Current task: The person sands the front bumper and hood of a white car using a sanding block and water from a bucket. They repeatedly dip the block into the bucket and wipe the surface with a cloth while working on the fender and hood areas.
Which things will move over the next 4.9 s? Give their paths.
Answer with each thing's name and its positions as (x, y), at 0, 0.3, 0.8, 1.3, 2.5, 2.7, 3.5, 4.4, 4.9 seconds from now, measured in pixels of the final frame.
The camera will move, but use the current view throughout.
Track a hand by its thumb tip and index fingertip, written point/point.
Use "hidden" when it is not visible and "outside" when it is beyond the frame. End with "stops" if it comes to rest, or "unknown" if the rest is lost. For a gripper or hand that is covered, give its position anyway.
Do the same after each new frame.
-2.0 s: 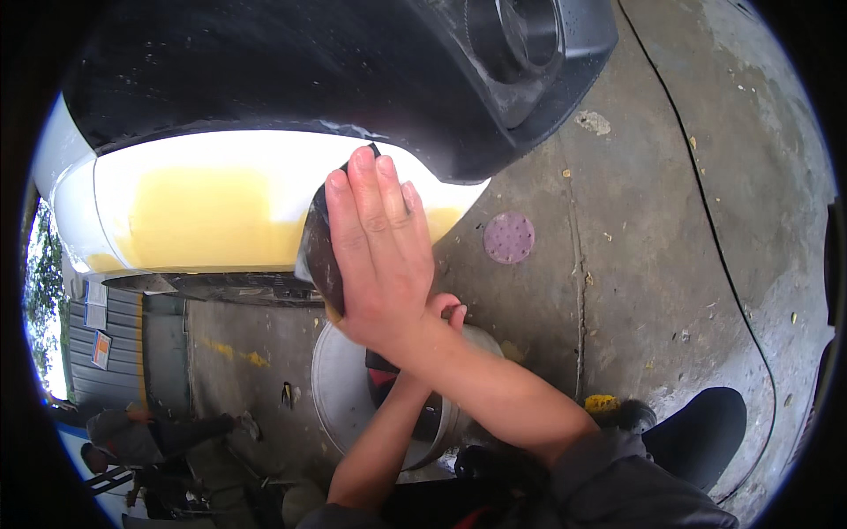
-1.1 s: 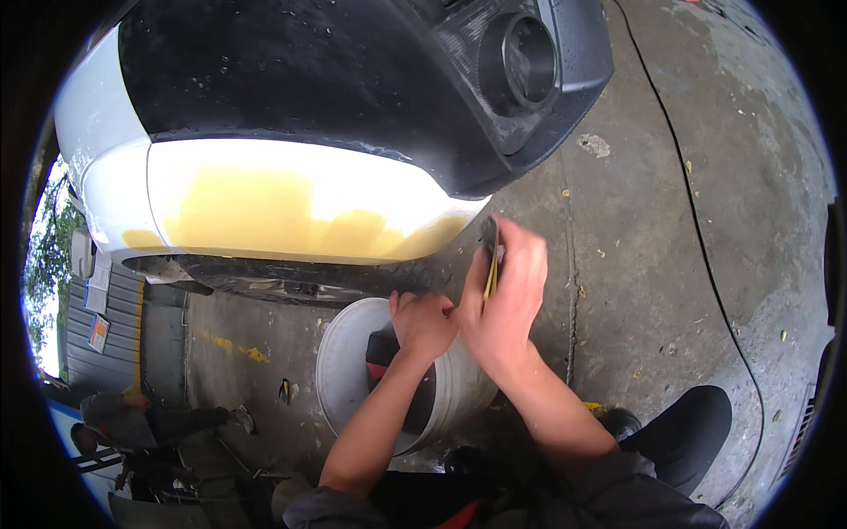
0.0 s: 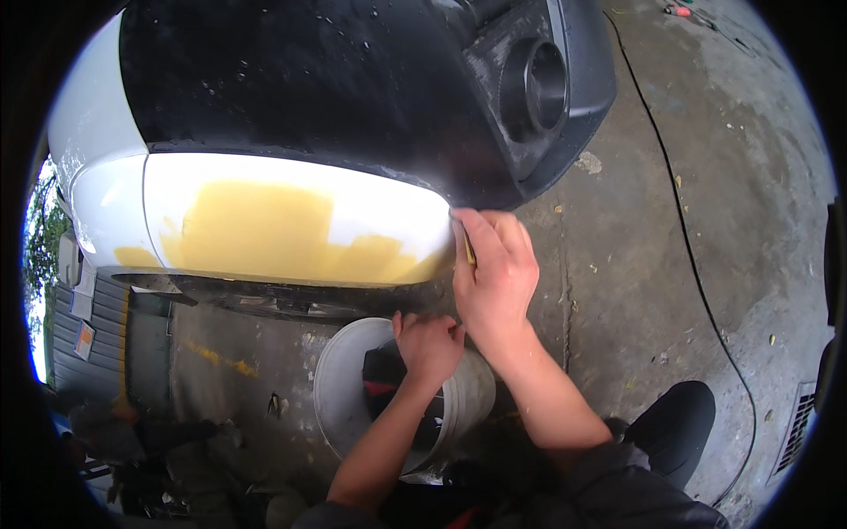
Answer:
dark sandpaper pad: (467, 245) (470, 248) (477, 252) (478, 253) (462, 232) (459, 228) (538, 313) (522, 264) (461, 253)
left hand: (456, 327)/(448, 332) (457, 327)/(448, 332) (455, 326)/(449, 331) (457, 326)/(450, 331) (426, 352)/(427, 348) (452, 425)/(449, 427) (276, 199)/(278, 159) (424, 439)/(423, 435) (390, 215)/(404, 228)
right hand: (457, 235)/(455, 205) (457, 235)/(455, 212) (464, 230)/(463, 216) (459, 227)/(461, 214) (337, 199)/(321, 171) (466, 231)/(457, 207) (547, 291)/(547, 273) (547, 260)/(525, 258) (463, 245)/(474, 225)

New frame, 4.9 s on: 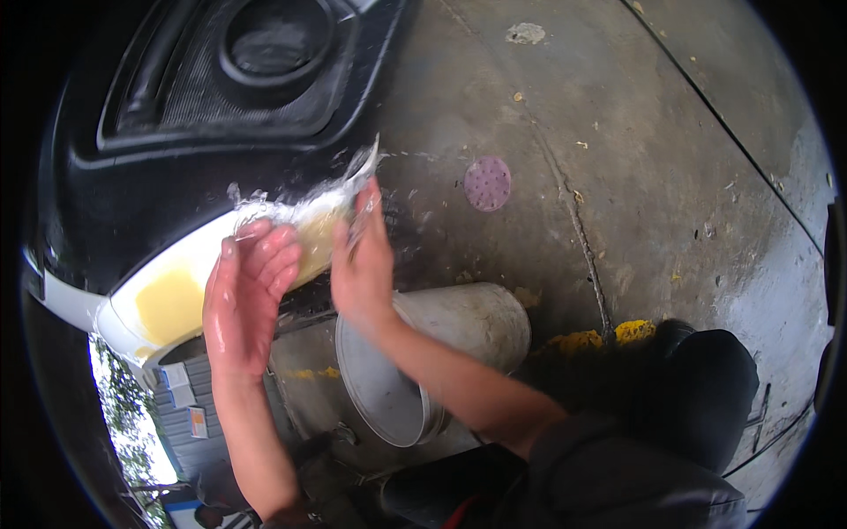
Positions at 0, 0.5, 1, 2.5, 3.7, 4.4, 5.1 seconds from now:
dark sandpaper pad: (355, 225) (362, 168) (363, 151) (384, 214) (356, 259) (349, 251) (348, 204)
left hand: (228, 256)/(266, 247) (374, 426)/(372, 421) (381, 438)/(372, 430) (350, 401)/(352, 393) (363, 418)/(352, 403) (362, 421)/(354, 406) (367, 419)/(361, 408)
right hand: (344, 220)/(362, 188) (347, 183)/(358, 168) (347, 159)/(357, 151) (383, 209)/(369, 211) (355, 249)/(335, 241) (346, 238)/(347, 219) (329, 232)/(354, 189)

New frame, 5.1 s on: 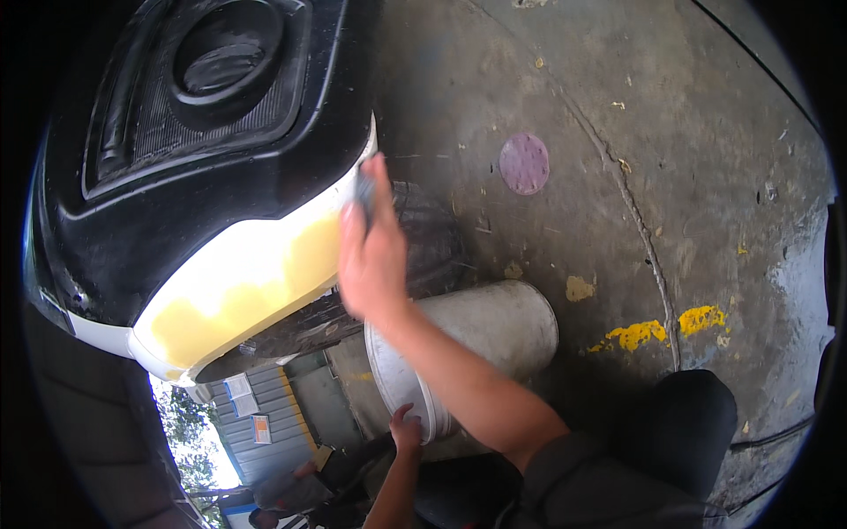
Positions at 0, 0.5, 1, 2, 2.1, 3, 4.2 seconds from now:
dark sandpaper pad: (364, 192) (353, 216) (386, 132) (403, 170) (382, 252) (403, 144) (413, 204)
left hand: (421, 414)/(416, 402) (418, 412)/(414, 399) (417, 415)/(415, 401) (419, 411)/(415, 397) (421, 411)/(418, 397) (410, 404)/(407, 393) (429, 390)/(432, 387)
right hand: (346, 225)/(370, 174) (322, 242)/(351, 188) (358, 152)/(371, 140) (391, 172)/(380, 188) (376, 225)/(385, 205) (390, 165)/(395, 129) (343, 213)/(314, 198)

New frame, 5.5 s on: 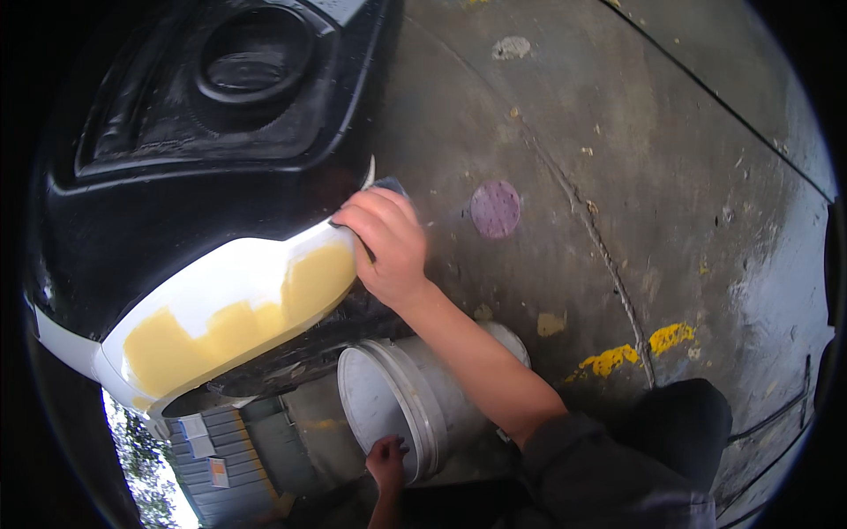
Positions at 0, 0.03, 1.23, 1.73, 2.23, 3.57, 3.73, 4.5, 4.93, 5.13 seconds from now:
dark sandpaper pad: (386, 189) (385, 187) (374, 170) (390, 218) (380, 198) (382, 193) (391, 201) (402, 204) (410, 205) (414, 200)
left hand: (394, 439)/(397, 436) (394, 439)/(397, 437) (387, 437)/(389, 436) (386, 443)/(388, 440) (389, 440)/(391, 438) (397, 441)/(397, 436) (423, 450)/(421, 441) (245, 336)/(242, 333) (208, 308)/(202, 279) (204, 315)/(199, 277)
right hand: (346, 234)/(343, 216) (351, 229)/(347, 215) (367, 131)/(370, 137) (364, 162)/(361, 165) (369, 163)/(370, 167) (374, 149)/(371, 155) (360, 197)/(362, 203) (361, 242)/(350, 220) (364, 226)/(345, 214) (373, 222)/(355, 211)

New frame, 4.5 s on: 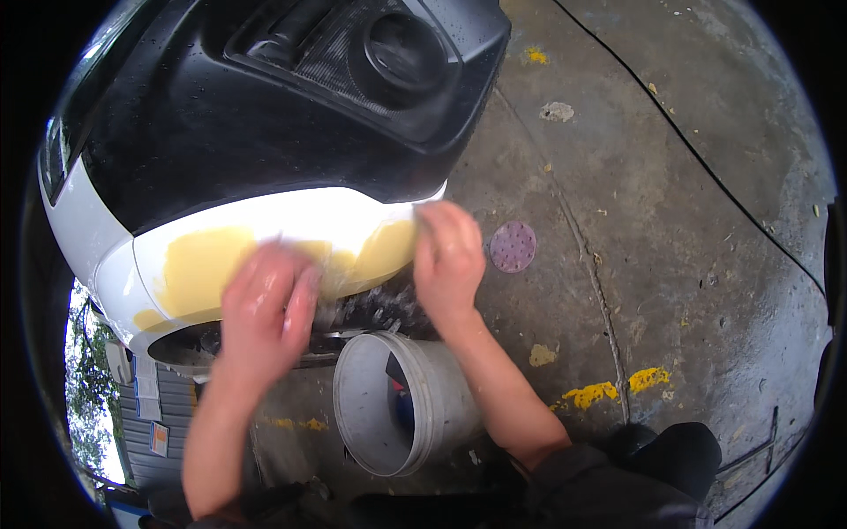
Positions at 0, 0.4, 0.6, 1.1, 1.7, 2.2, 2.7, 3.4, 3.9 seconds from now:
dark sandpaper pad: (461, 213) (472, 214) (474, 212) hidden hidden (440, 222) (443, 217) (437, 210) (497, 251)
left hand: (309, 278)/(309, 274) (273, 245)/(289, 213) (267, 250)/(288, 210) (264, 253)/(286, 210) (265, 244)/(289, 207) (268, 247)/(290, 210) (264, 245)/(287, 209) (252, 254)/(272, 216) (365, 390)/(372, 386)
right hand: (425, 233)/(424, 212) (429, 221)/(420, 206) (435, 221)/(426, 207) (426, 228)/(420, 208) (393, 249)/(401, 213) (396, 242)/(400, 210) (396, 242)/(398, 211) (401, 233)/(399, 214) (521, 231)/(511, 225)

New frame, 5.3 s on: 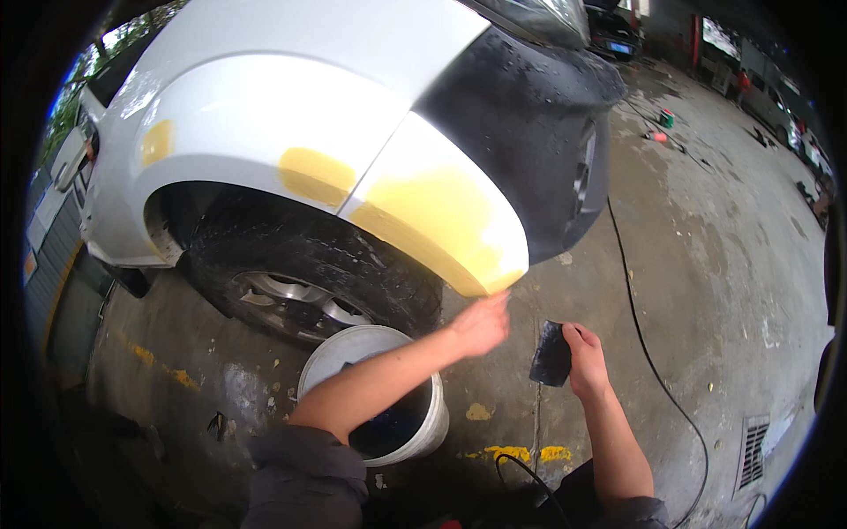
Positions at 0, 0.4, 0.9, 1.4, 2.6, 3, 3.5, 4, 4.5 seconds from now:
dark sandpaper pad: (552, 353) (516, 369) (434, 406) (462, 423) hidden hidden hidden hidden (463, 403)
white plastic bucket: (375, 397) (375, 397) (375, 397) (384, 396) (368, 391) (377, 400) (391, 417) (396, 421) (437, 411)
long yellow sanding block: hidden hidden hidden hidden (157, 32) (157, 32) (188, 30) outside outside
left hand: (493, 336)/(504, 322) (296, 353)/(300, 350) (310, 376)/(326, 378) (312, 378)/(331, 385) (225, 150)/(239, 129) (165, 49)/(174, 40) (162, 67)/(162, 54) outside outside
right hand: (564, 326)/(551, 329) (519, 345)/(513, 344) (425, 383)/(420, 381) (436, 398)/(435, 394) (378, 402)/(372, 386) (398, 392)/(396, 389) (381, 403)/(387, 401) (377, 403)/(380, 406) (407, 411)/(409, 420)

